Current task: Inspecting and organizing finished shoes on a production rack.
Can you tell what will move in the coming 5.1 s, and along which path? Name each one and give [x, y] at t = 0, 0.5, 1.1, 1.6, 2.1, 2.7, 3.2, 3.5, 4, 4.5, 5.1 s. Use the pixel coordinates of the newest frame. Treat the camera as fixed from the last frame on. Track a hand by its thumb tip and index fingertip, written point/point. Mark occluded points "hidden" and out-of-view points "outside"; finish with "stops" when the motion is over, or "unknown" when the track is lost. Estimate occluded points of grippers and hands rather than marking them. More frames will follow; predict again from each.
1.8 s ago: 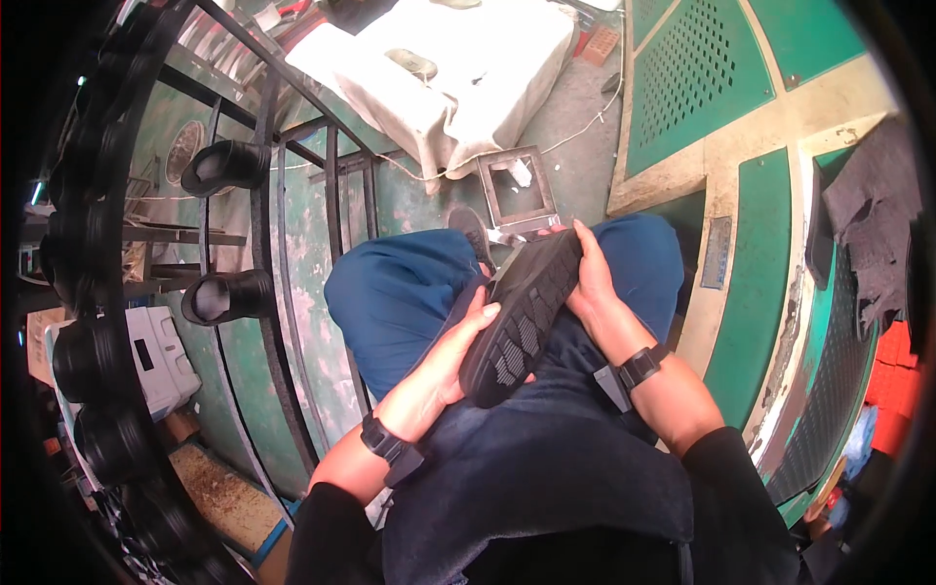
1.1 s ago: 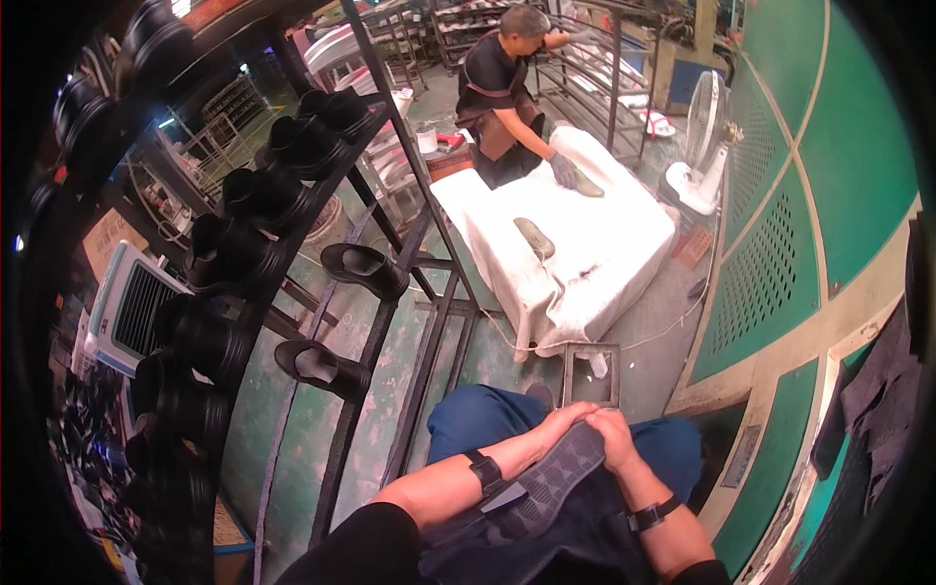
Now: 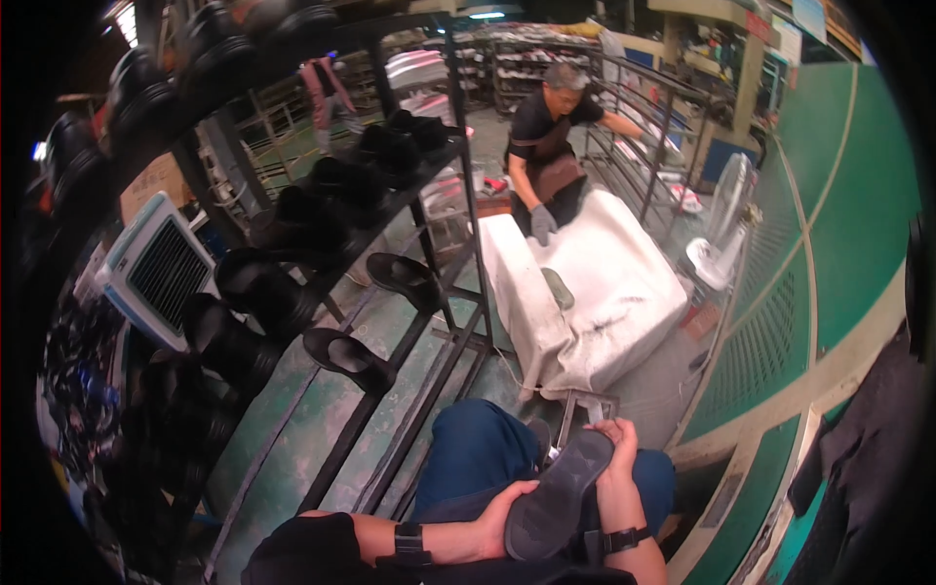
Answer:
black slip-on shoe: [559, 494] [561, 498] [531, 451] [494, 371] [384, 303] hidden hidden hidden hidden [384, 313] [384, 313]
black slip-on shoe: hidden hidden hidden hidden hidden hidden hidden hidden [832, 541] hidden [557, 498]
ragged gray cloth flap: [866, 446] [866, 446] [866, 446] [866, 446] [866, 446] [866, 446] [883, 413] [885, 414] [886, 432] stops
left hand: [535, 486]/[565, 502] [523, 502]/[561, 499] [478, 524]/[469, 406] [535, 447]/[513, 434] [428, 364]/[420, 327] [463, 392]/[454, 392] [485, 391]/[470, 383] [485, 389]/[473, 380] [479, 400]/[467, 390] [628, 519]/[683, 438] [543, 485]/[554, 485]
right hand: [622, 418]/[599, 425] [607, 450]/[592, 449] [558, 400]/[538, 390] [568, 418]/[552, 394] [558, 444]/[539, 438] [719, 375]/[703, 368] unknown

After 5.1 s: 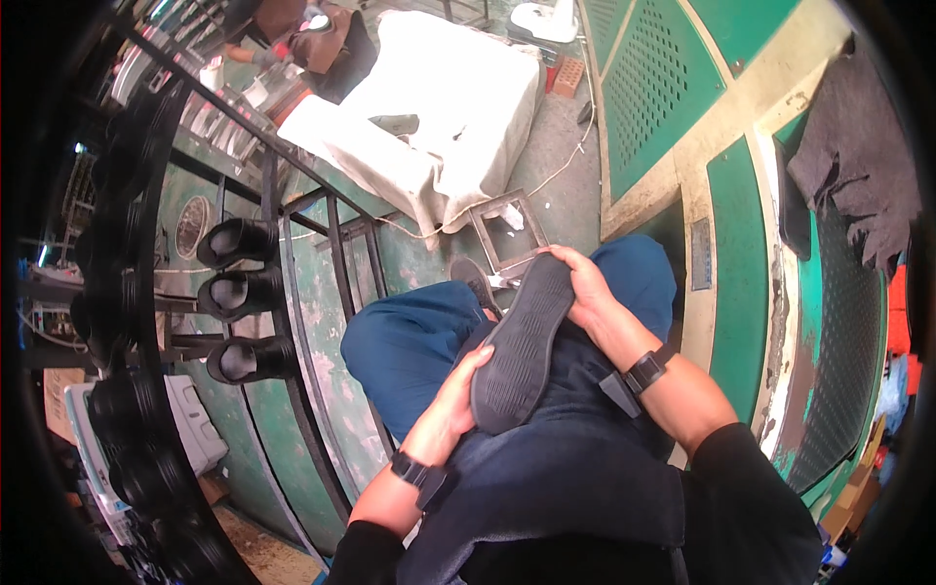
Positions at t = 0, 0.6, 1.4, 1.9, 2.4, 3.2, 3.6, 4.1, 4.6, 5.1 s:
black slip-on shoe: [522, 344] [507, 355] [522, 328] [530, 349] [613, 331] [387, 445] [259, 437] [256, 381] [253, 372] [248, 369]
green shoe last: hidden hidden hidden hidden [534, 202] [407, 83] stops
left hand: [495, 346]/[510, 330] [496, 255]/[514, 262] [483, 296]/[523, 299] [483, 360]/[532, 354] [547, 458]/[539, 296] [423, 455]/[387, 417] [306, 418]/[289, 420] [292, 352]/[273, 352] [285, 343]/[276, 346] [285, 343]/[277, 343]
right hand: [551, 248]/[539, 254] [505, 272]/[494, 282] [542, 203]/[511, 233] [550, 206]/[519, 225] [542, 202]/[517, 213] [381, 410]/[362, 408] [401, 354]/[388, 364] [418, 333]/[407, 346] [418, 276]/[410, 288] [363, 223]/[354, 235]

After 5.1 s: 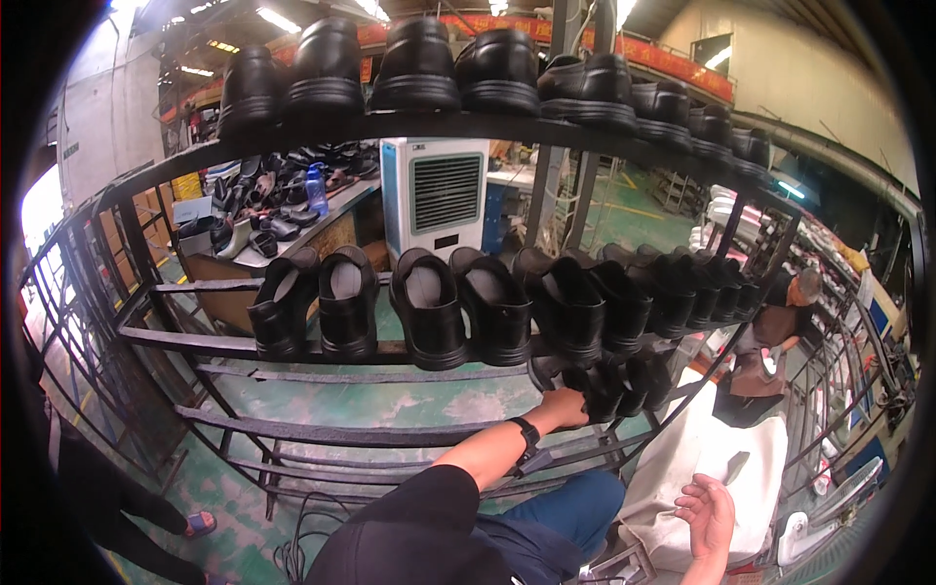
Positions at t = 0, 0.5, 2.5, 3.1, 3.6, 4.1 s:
left hand: [581, 417]/[576, 408] [580, 418]/[569, 407] [630, 511]/[636, 498] [624, 504]/[628, 493] outside outside
right hand: [717, 484]/[702, 479] [714, 537]/[705, 526] outside unknown

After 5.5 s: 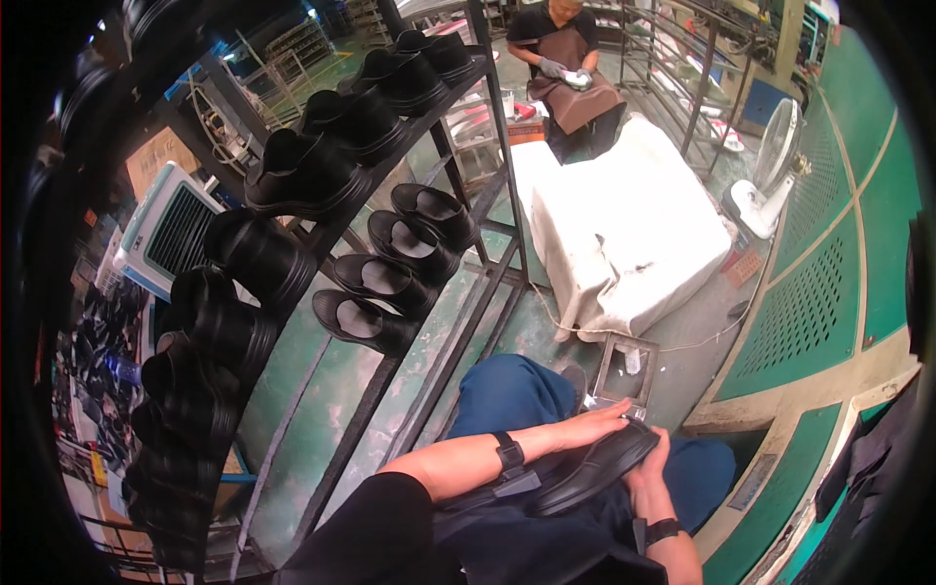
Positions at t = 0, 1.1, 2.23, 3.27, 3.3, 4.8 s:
black slip-on shoe: [592, 468] [598, 466] [620, 470] [411, 472] [392, 472] hidden
left hand: [625, 421]/[629, 401] [636, 398]/[648, 410] [602, 488]/[613, 440] [464, 477]/[438, 466] [455, 472]/[426, 468] [542, 376]/[539, 363]
right hand: [656, 425]/[633, 418] [642, 415]/[624, 414] [683, 404]/[672, 392] [473, 437]/[453, 439] [467, 446]/[451, 451] unknown

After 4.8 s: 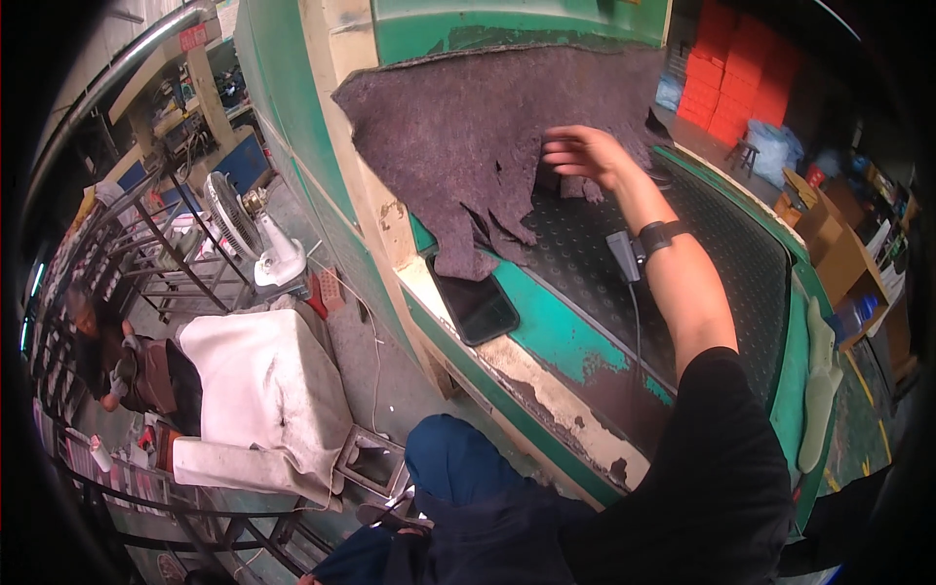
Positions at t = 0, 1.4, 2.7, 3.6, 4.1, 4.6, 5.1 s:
black slip-on shoe: hidden [632, 192] [417, 551] [403, 570] [391, 546] [388, 554] [382, 550]
ragged gray cloth flap: [490, 132] [513, 152] stops
left hand: [316, 583]/[309, 579] [323, 553]/[324, 545] [367, 550]/[376, 531] [356, 525]/[370, 509] [364, 564]/[392, 544] outside/[393, 556] outside/[348, 546]
right hand: [564, 128]/[551, 134] [620, 210]/[648, 171] [358, 486]/[362, 496] [359, 538]/[356, 536] [329, 461]/[336, 492] [330, 464]/[321, 481] [342, 466]/[343, 480]

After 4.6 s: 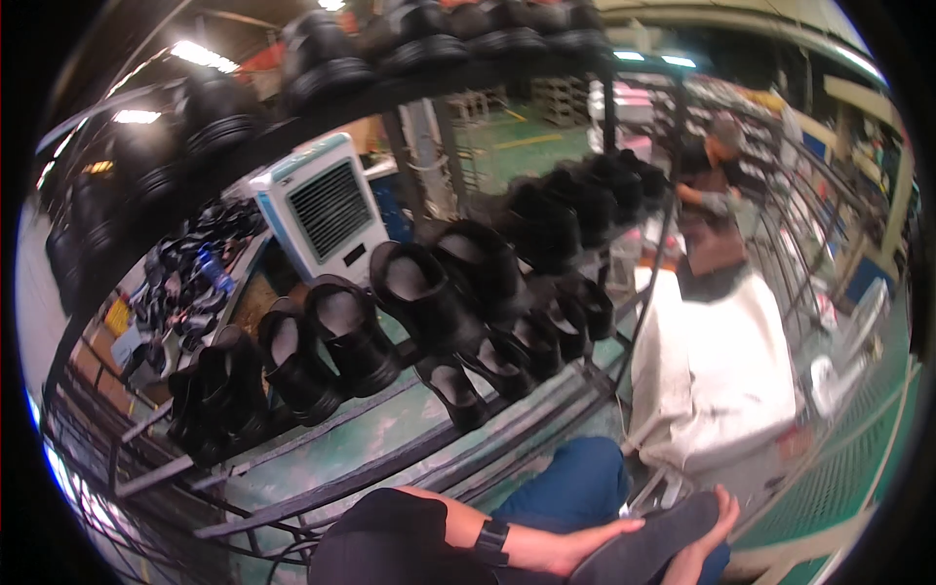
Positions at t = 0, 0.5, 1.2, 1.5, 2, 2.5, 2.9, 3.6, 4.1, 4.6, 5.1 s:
black slip-on shoe: [646, 541] [718, 569] [657, 511] [669, 479] hidden [160, 494] [412, 485] [413, 406] stops
green shoe last: hidden [725, 500] [719, 395] hidden hidden hidden hidden hidden hidden hidden hidden
left hand: [639, 521]/[654, 553] outside/[701, 533] [619, 550]/[668, 500] [649, 519]/[652, 470] unknown
right hand: [735, 502]/[719, 489] [723, 506]/[702, 500] [689, 496]/[675, 473] [696, 509]/[716, 452] [774, 467]/[762, 442] [729, 476]/[716, 461] [698, 487]/[689, 478] [678, 506]/[671, 501] [661, 505]/[652, 513] [645, 520]/[645, 515] [661, 517]/[671, 503]

